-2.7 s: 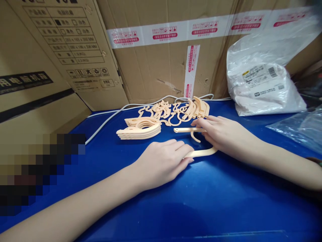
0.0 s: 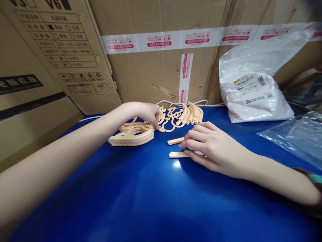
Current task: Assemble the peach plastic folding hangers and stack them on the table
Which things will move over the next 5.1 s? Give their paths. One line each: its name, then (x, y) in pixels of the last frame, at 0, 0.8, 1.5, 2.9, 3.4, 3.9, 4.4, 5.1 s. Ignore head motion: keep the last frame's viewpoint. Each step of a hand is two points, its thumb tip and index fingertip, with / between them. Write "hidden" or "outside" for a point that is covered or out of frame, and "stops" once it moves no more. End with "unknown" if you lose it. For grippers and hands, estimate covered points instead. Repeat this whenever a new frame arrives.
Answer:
peach plastic folding hanger: (190, 147) (191, 147) (193, 144) (195, 139) (194, 140) (194, 143) (191, 147) (192, 145)
small peach hanger end piece: (159, 116) (176, 89) (166, 153) (165, 152) (167, 154) (168, 155) (169, 157) (165, 160)
left hand: (159, 130)/(155, 125) (173, 98)/(175, 94) (171, 152)/(164, 158) (175, 158)/(162, 161) (174, 160)/(162, 161) (175, 158)/(158, 158) (176, 159)/(159, 159) (172, 159)/(159, 161)
right hand: (187, 151)/(181, 150) (184, 158)/(186, 160) (183, 155)/(186, 153) (182, 155)/(181, 152) (180, 160)/(180, 156) (180, 159)/(185, 161) (182, 161)/(194, 166) (181, 162)/(180, 161)

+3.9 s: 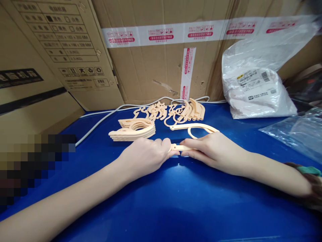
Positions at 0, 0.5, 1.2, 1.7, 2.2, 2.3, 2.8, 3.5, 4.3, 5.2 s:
peach plastic folding hanger: (196, 136) (194, 140) (194, 139) (195, 139) (190, 138) (189, 138) (189, 138) (192, 146) (194, 151) (194, 143)
small peach hanger end piece: (170, 149) (172, 150) (168, 153) (167, 156) (169, 159) (169, 159) (168, 154) (171, 169) (169, 156) (177, 143)
left hand: (177, 152)/(160, 152) (179, 152)/(161, 153) (175, 152)/(161, 155) (173, 153)/(160, 158) (176, 157)/(162, 161) (175, 156)/(162, 161) (171, 153)/(159, 157) (179, 171)/(167, 168) (169, 176)/(176, 173) (164, 151)/(183, 151)
right hand: (182, 152)/(187, 155) (184, 154)/(196, 159) (184, 155)/(182, 155) (184, 156)/(182, 156) (186, 157)/(183, 153) (186, 156)/(185, 151) (195, 129)/(195, 132) (190, 139)/(190, 142) (193, 134)/(193, 134) (197, 133)/(197, 131)

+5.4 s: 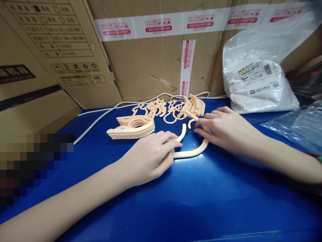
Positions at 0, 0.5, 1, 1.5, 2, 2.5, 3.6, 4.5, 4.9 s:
peach plastic folding hanger: (194, 139) (194, 138) (191, 138) (190, 152) (174, 158) (174, 150) (173, 154) (175, 151) (176, 150)
small peach hanger end piece: (179, 138) (184, 143) (181, 144) (178, 145) (174, 144) (178, 141) (178, 143) (180, 141) (178, 138)
small peach hanger end piece: (138, 108) (138, 108) (138, 108) (138, 108) (138, 108) (138, 108) (124, 108) (212, 119) (203, 138)
left hand: (173, 153)/(182, 148) (178, 155)/(180, 150) (175, 154)/(181, 152) (170, 144)/(169, 144) (172, 150)/(175, 146) (169, 144)/(178, 145) (169, 147)/(174, 147) (168, 145)/(171, 150) (166, 146)/(172, 148)
right hand: (196, 130)/(197, 129) (195, 131)/(195, 129) (193, 136)/(193, 133) (188, 154)/(197, 156) (184, 172)/(183, 170) (166, 110)/(165, 111) (129, 110)/(129, 113) (202, 115)/(204, 128) (201, 135)/(211, 144)

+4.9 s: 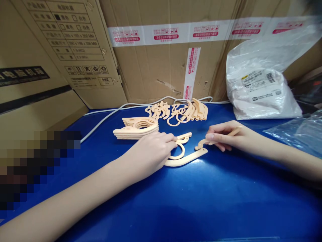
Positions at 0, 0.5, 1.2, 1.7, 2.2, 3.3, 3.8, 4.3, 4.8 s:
peach plastic folding hanger: (180, 152) (184, 149) (183, 146) (184, 143) (184, 144) (186, 144) (187, 146) (188, 147) (189, 150)
small peach hanger end piece: (207, 141) (201, 129) (211, 128) (208, 139) (211, 143) (210, 144) (211, 147) (215, 150) (219, 154)
left hand: (170, 148)/(176, 150) (191, 163)/(189, 150) (187, 158)/(185, 159) (187, 154)/(185, 156) (188, 157)/(188, 156) (189, 157)/(188, 157) (191, 160)/(187, 161) (190, 162)/(189, 161) (190, 165)/(190, 163)
right hand: (205, 138)/(214, 148) (208, 128)/(199, 126) (208, 130)/(212, 144) (205, 140)/(216, 153) (202, 148)/(211, 157) (204, 148)/(214, 158) (205, 151)/(217, 158) (208, 154)/(219, 157) (207, 157)/(221, 161)

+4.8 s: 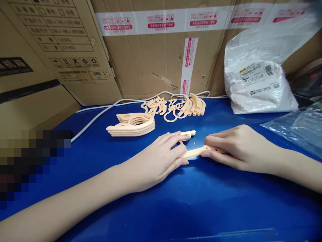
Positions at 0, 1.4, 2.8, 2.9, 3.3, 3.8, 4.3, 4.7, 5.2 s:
peach plastic folding hanger: (186, 146) (187, 151) (189, 156) (190, 156) (185, 157) stops
small peach hanger end piece: (216, 149) (215, 155) (223, 166) (223, 166) (227, 172) (226, 167) (221, 161) (217, 157) (219, 154)
left hand: (187, 162)/(187, 159) (187, 166)/(186, 165) (189, 171)/(185, 173) (189, 171)/(185, 172) (182, 154)/(191, 156) (180, 151)/(185, 138) (181, 151)/(184, 142) stops
right hand: (204, 153)/(218, 156) (205, 162)/(225, 165) (206, 172)/(221, 173) (206, 173)/(223, 173) (208, 191)/(229, 176) (204, 184)/(212, 171) (200, 171)/(208, 166) (200, 168)/(208, 166) (206, 142)/(214, 140)

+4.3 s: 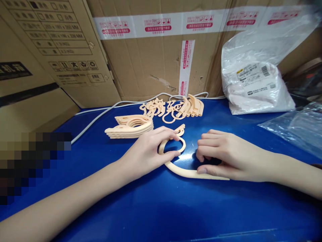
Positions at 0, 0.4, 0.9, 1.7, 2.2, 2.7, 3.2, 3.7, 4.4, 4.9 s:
small peach hanger end piece: (180, 133) (180, 133) (179, 133) (179, 133) (180, 133) (180, 133) (181, 133) (182, 134) (182, 138) (178, 141)
small peach hanger end piece: (218, 162) (214, 158) (216, 155) (202, 162) (200, 167) (198, 166) (197, 168) (197, 170) (182, 160) (189, 157)
left hand: (178, 152)/(181, 143) (178, 152)/(181, 143) (179, 153)/(181, 145) (179, 153)/(180, 145) (180, 153)/(182, 146) (179, 152)/(182, 144) (181, 152)/(183, 144) (181, 152)/(183, 144) (171, 146)/(183, 146) (171, 146)/(184, 140)
right hand: (197, 172)/(206, 168) (198, 170)/(205, 167) (204, 143)/(212, 141) (203, 191)/(196, 166) (202, 187)/(192, 173) (208, 174)/(197, 174) (211, 176)/(192, 177) (204, 179)/(191, 176) (206, 161)/(190, 163) (203, 146)/(190, 143)

